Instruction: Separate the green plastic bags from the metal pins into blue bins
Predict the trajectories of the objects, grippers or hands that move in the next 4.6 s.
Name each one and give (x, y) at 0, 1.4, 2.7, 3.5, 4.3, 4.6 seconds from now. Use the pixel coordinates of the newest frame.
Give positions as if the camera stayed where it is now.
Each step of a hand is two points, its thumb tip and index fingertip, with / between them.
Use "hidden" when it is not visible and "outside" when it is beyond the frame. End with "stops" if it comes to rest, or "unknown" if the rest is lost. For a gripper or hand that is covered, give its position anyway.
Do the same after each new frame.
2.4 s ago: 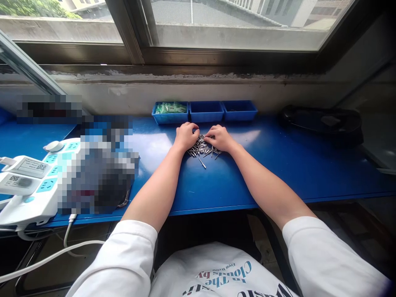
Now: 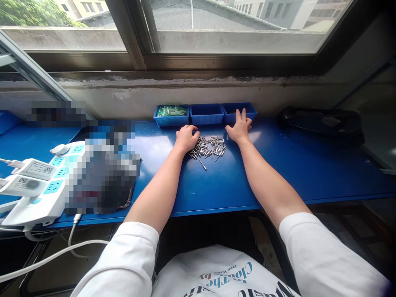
pile of metal pins: (207, 148) (207, 151) (205, 139) stops
metal pin: hidden hidden hidden (206, 128) (206, 126) (217, 112)
left hand: (198, 132)/(199, 132) (208, 139)/(201, 131) (212, 147)/(210, 132) (204, 130)/(205, 131) (201, 127)/(200, 129) (195, 128)/(192, 131)
right hand: (228, 124)/(235, 110) (207, 131)/(206, 138) (204, 135)/(203, 133) (207, 123)/(210, 130) (210, 123)/(210, 126) (219, 119)/(218, 113)

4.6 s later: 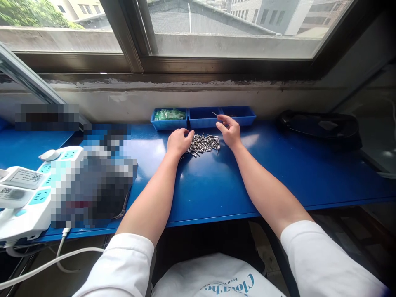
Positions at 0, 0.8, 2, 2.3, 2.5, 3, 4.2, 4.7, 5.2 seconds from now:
metal pin: hidden hidden hidden hidden hidden hidden (204, 132) (218, 113) (233, 110)
left hand: (193, 131)/(191, 134) (190, 132)/(189, 133) (201, 140)/(197, 135) (201, 140)/(198, 137) (201, 140)/(199, 137) (201, 140)/(198, 137) (201, 134)/(201, 134) (193, 134)/(191, 133) (194, 134)/(192, 134)
right hand: (218, 122)/(217, 116) (229, 127)/(237, 113) (211, 136)/(211, 138) (211, 138)/(210, 136) (210, 138)/(209, 139) (211, 136)/(212, 139) (208, 128)/(207, 132) (212, 130)/(217, 115) (222, 125)/(231, 112)

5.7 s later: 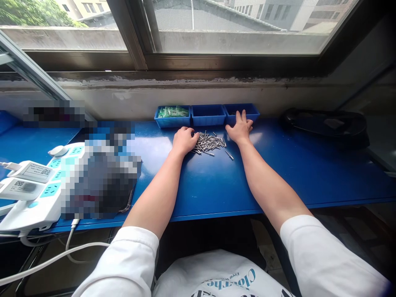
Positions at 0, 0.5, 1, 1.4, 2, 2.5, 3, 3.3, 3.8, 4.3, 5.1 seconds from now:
left hand: (198, 133)/(195, 133) (201, 134)/(198, 133) (201, 134)/(198, 133) (208, 135)/(207, 130) (205, 132)/(206, 134) (195, 131)/(195, 130) (196, 133)/(195, 132) (199, 134)/(197, 133) (199, 135)/(198, 135) (205, 134)/(207, 131) (200, 129)/(200, 126)
right hand: (228, 126)/(236, 112) (211, 136)/(213, 133) (211, 136)/(212, 137) (213, 126)/(217, 135) (209, 124)/(208, 132) (228, 121)/(232, 112) (229, 127)/(235, 113) (215, 132)/(216, 128) (209, 138)/(209, 139) (208, 129)/(210, 135) (211, 123)/(210, 126)

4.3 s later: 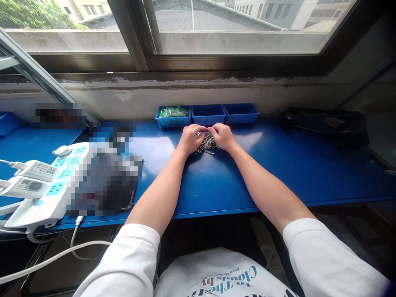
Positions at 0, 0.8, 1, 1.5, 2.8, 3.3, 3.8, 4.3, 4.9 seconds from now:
metal pin: (206, 130) (207, 124) (218, 113) hidden hidden hidden hidden hidden hidden
metal pin: hidden hidden hidden hidden (207, 131) (206, 132) (205, 132) (207, 129) (244, 111)
left hand: (205, 133)/(207, 131) (201, 129)/(200, 125) (193, 128)/(193, 126) (196, 132)/(195, 131) (205, 134)/(206, 131) (206, 134)/(207, 132) (203, 134)/(206, 136) (202, 133)/(202, 131) (197, 133)/(197, 133)
right hand: (208, 128)/(211, 134) (212, 123)/(210, 125) (214, 124)/(217, 115) (211, 129)/(216, 112) (208, 132)/(208, 133) (206, 134)/(207, 133) (207, 131)/(208, 134) (213, 129)/(212, 129) (238, 122)/(243, 112)

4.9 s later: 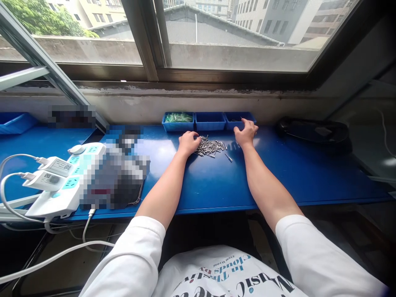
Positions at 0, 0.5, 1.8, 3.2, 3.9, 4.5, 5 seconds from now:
metal pin: hidden hidden hidden (208, 136) (208, 132) (242, 117) hidden
right hand: (237, 128)/(241, 120) (234, 131)/(244, 119) (225, 143)/(229, 143) (212, 135)/(213, 134) (214, 133)/(212, 132) (233, 133)/(240, 119) (230, 132)/(230, 125)

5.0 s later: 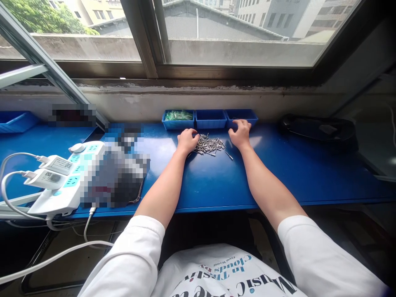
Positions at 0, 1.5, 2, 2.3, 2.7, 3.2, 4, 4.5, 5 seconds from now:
metal pin: hidden (207, 133) (207, 132) (228, 116) (240, 115) hidden hidden hidden hidden
left hand: (198, 135)/(198, 134) (206, 135)/(206, 135) (204, 134)/(204, 133) (197, 134)/(197, 132) (200, 137)/(199, 136) (203, 138)/(202, 136) (206, 140)/(208, 140) stops
right hand: (231, 130)/(232, 123) (209, 131)/(210, 136) (211, 132)/(210, 132) (226, 128)/(228, 118) (231, 130)/(238, 117) (219, 133)/(220, 125) (208, 142)/(206, 143) (210, 136)/(207, 137) (212, 135)/(210, 135)

